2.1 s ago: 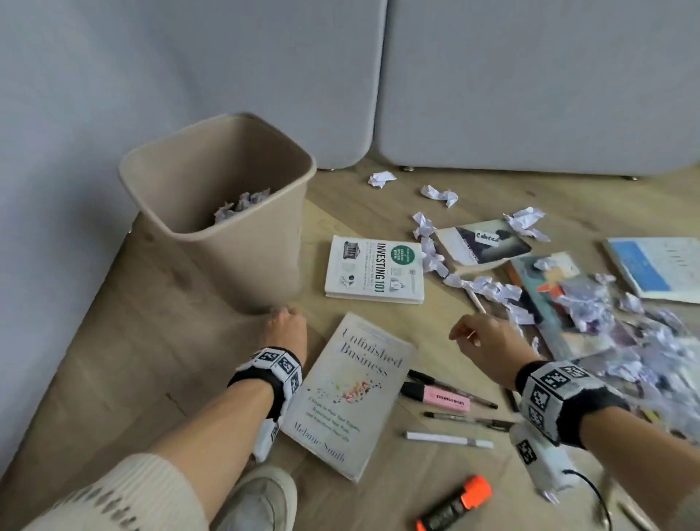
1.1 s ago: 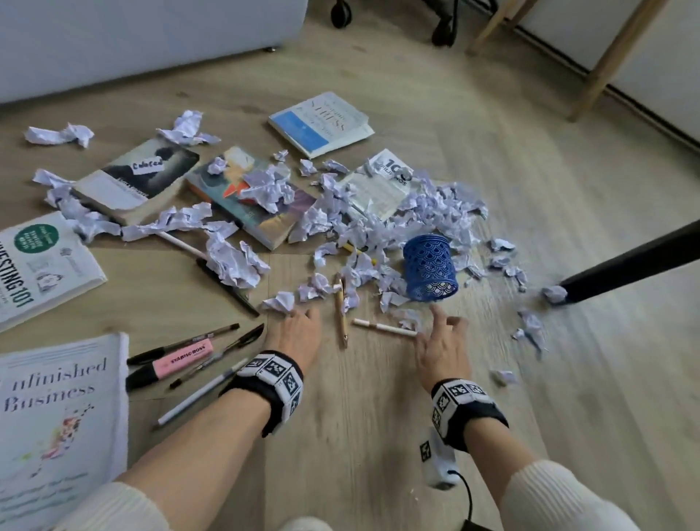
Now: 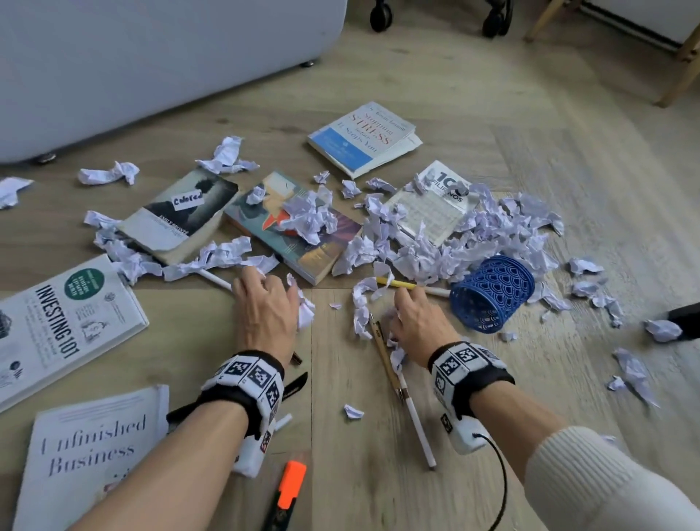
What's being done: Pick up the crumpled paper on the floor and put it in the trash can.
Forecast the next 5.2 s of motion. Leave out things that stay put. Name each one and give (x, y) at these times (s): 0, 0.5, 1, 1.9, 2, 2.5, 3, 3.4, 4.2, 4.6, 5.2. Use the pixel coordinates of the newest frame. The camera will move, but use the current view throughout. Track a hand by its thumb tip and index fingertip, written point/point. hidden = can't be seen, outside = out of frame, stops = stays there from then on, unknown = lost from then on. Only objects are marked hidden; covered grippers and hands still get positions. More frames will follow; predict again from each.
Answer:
bunch of crumpled white paper: (293, 301) (275, 293) (277, 277) outside hidden hidden hidden hidden hidden hidden hidden
bunch of crumpled white paper: (377, 304) (355, 298) (335, 259) outside outside hidden hidden hidden hidden hidden hidden
left hand: (288, 285)/(272, 296) (311, 312)/(293, 300) (279, 277)/(265, 279) unknown
right hand: (393, 311)/(399, 305) (338, 319)/(350, 293) (328, 276)/(339, 277) unknown

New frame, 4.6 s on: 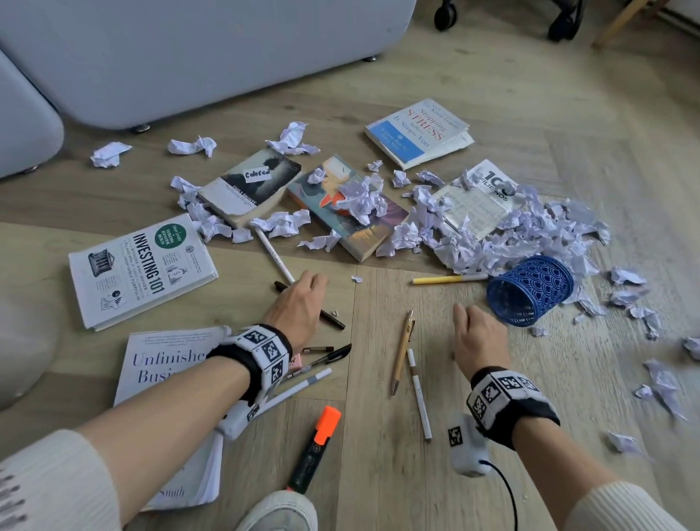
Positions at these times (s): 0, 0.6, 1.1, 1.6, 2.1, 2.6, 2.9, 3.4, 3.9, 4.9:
bunch of crumpled white paper: (362, 198) (362, 198) (362, 198) (362, 198) (362, 198) (362, 198) (362, 198) (363, 203) (346, 228) outside
bunch of crumpled white paper: (404, 237) (404, 237) (404, 237) (398, 237) (407, 238) (430, 223) (454, 242) (416, 232) (405, 237) outside
left hand: (311, 298)/(322, 294) (340, 283)/(317, 308) (333, 305)/(328, 301) (301, 259)/(308, 250) (320, 224)/(281, 222) (328, 236)/(318, 240) (346, 222)/(341, 217) (362, 218)/(368, 201) (348, 232)/(340, 226) outside
right hand: (460, 304)/(461, 332) (454, 348)/(456, 354) (359, 273)/(372, 261) (398, 252)/(400, 252) (372, 247)/(405, 221) (417, 236)/(421, 226) (439, 238)/(469, 224) (399, 252)/(412, 231) (397, 246)/(404, 241) outside

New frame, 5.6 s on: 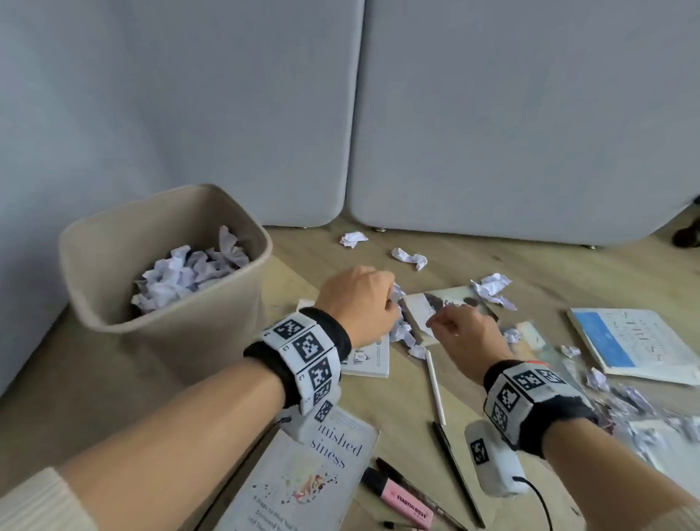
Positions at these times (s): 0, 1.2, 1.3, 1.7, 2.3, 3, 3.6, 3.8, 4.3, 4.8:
bunch of crumpled white paper: (402, 328) (410, 317) (399, 308) (391, 309) stops
bunch of crumpled white paper: (493, 289) (493, 289) (493, 289) (490, 286) (505, 287) (474, 276) (406, 269) (406, 279) (370, 254) (397, 251)
left hand: (393, 297)/(387, 298) (406, 317)/(405, 315) (392, 313)/(392, 309) (388, 310)/(386, 308) (387, 315)/(385, 310) (389, 310)/(387, 308) (388, 314)/(386, 306) (390, 314)/(386, 304) (385, 319)/(382, 305) (387, 322)/(384, 306)
right hand: (436, 326)/(430, 331) (520, 311)/(509, 301) (509, 287)/(514, 282) (477, 289)/(496, 280) (500, 289)/(501, 292) (471, 275)/(472, 280) (390, 293)/(404, 270) (407, 284)/(405, 273) (373, 257)/(349, 227) (400, 259)/(396, 234)

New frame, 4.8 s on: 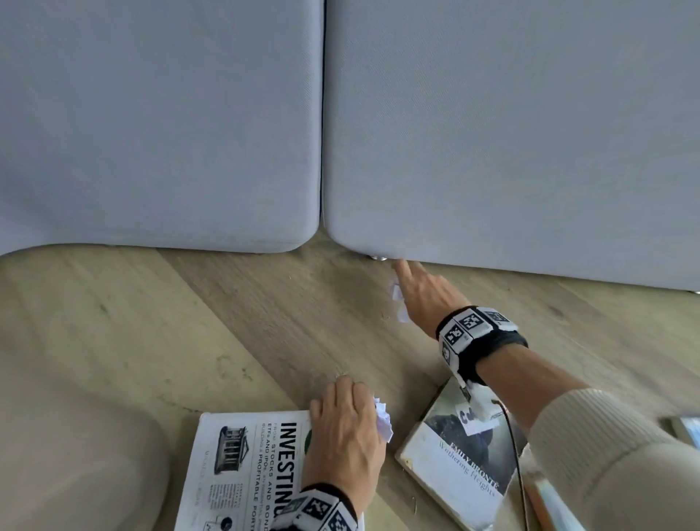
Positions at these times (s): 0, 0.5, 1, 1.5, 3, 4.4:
bunch of crumpled white paper: (382, 419) (381, 416) (375, 488) hidden hidden hidden
bunch of crumpled white paper: (399, 301) (442, 334) outside hidden hidden hidden
left hand: (375, 438)/(371, 419) (374, 421)/(370, 415) (378, 494)/(369, 499) unknown
right hand: (403, 313)/(399, 272) (451, 327)/(446, 322) outside unknown

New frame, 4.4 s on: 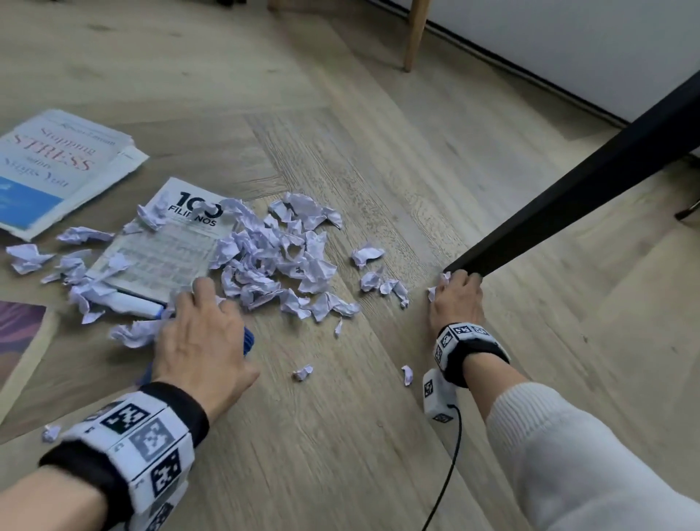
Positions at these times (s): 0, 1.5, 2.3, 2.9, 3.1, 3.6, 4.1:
blue mesh pen holder: (235, 343) (96, 364) stops
bunch of crumpled white paper: (273, 279) (267, 299) hidden hidden hidden hidden hidden
bunch of crumpled white paper: (440, 286) (309, 287) hidden hidden hidden hidden hidden
left hand: (248, 366)/(225, 332) (263, 307)/(251, 325) unknown
right hand: (443, 281)/(453, 280) (301, 296)/(307, 292) unknown

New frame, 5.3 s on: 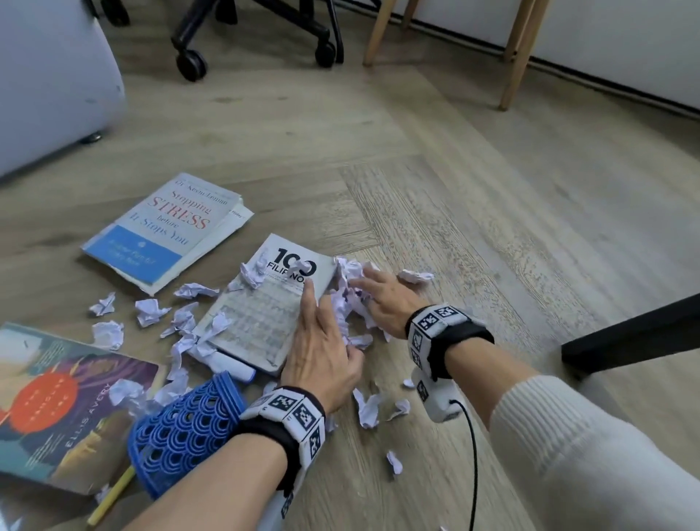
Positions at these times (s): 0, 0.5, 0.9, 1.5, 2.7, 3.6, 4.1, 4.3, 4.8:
bunch of crumpled white paper: (345, 317) (365, 344) (360, 344) (344, 348) hidden hidden hidden hidden hidden
bunch of crumpled white paper: (355, 279) (448, 319) (411, 328) (373, 383) hidden hidden hidden hidden hidden
small crumpled paper scraps: hidden hidden hidden hidden hidden hidden (223, 495) (223, 495) (255, 448)
left hand: (352, 343)/(328, 299) (334, 378)/(348, 369) (354, 351)/(339, 354) (339, 361)/(320, 377) unknown
right hand: (367, 296)/(351, 279) (452, 297)/(453, 299) (404, 323)/(412, 315) (348, 403)/(365, 368) unknown

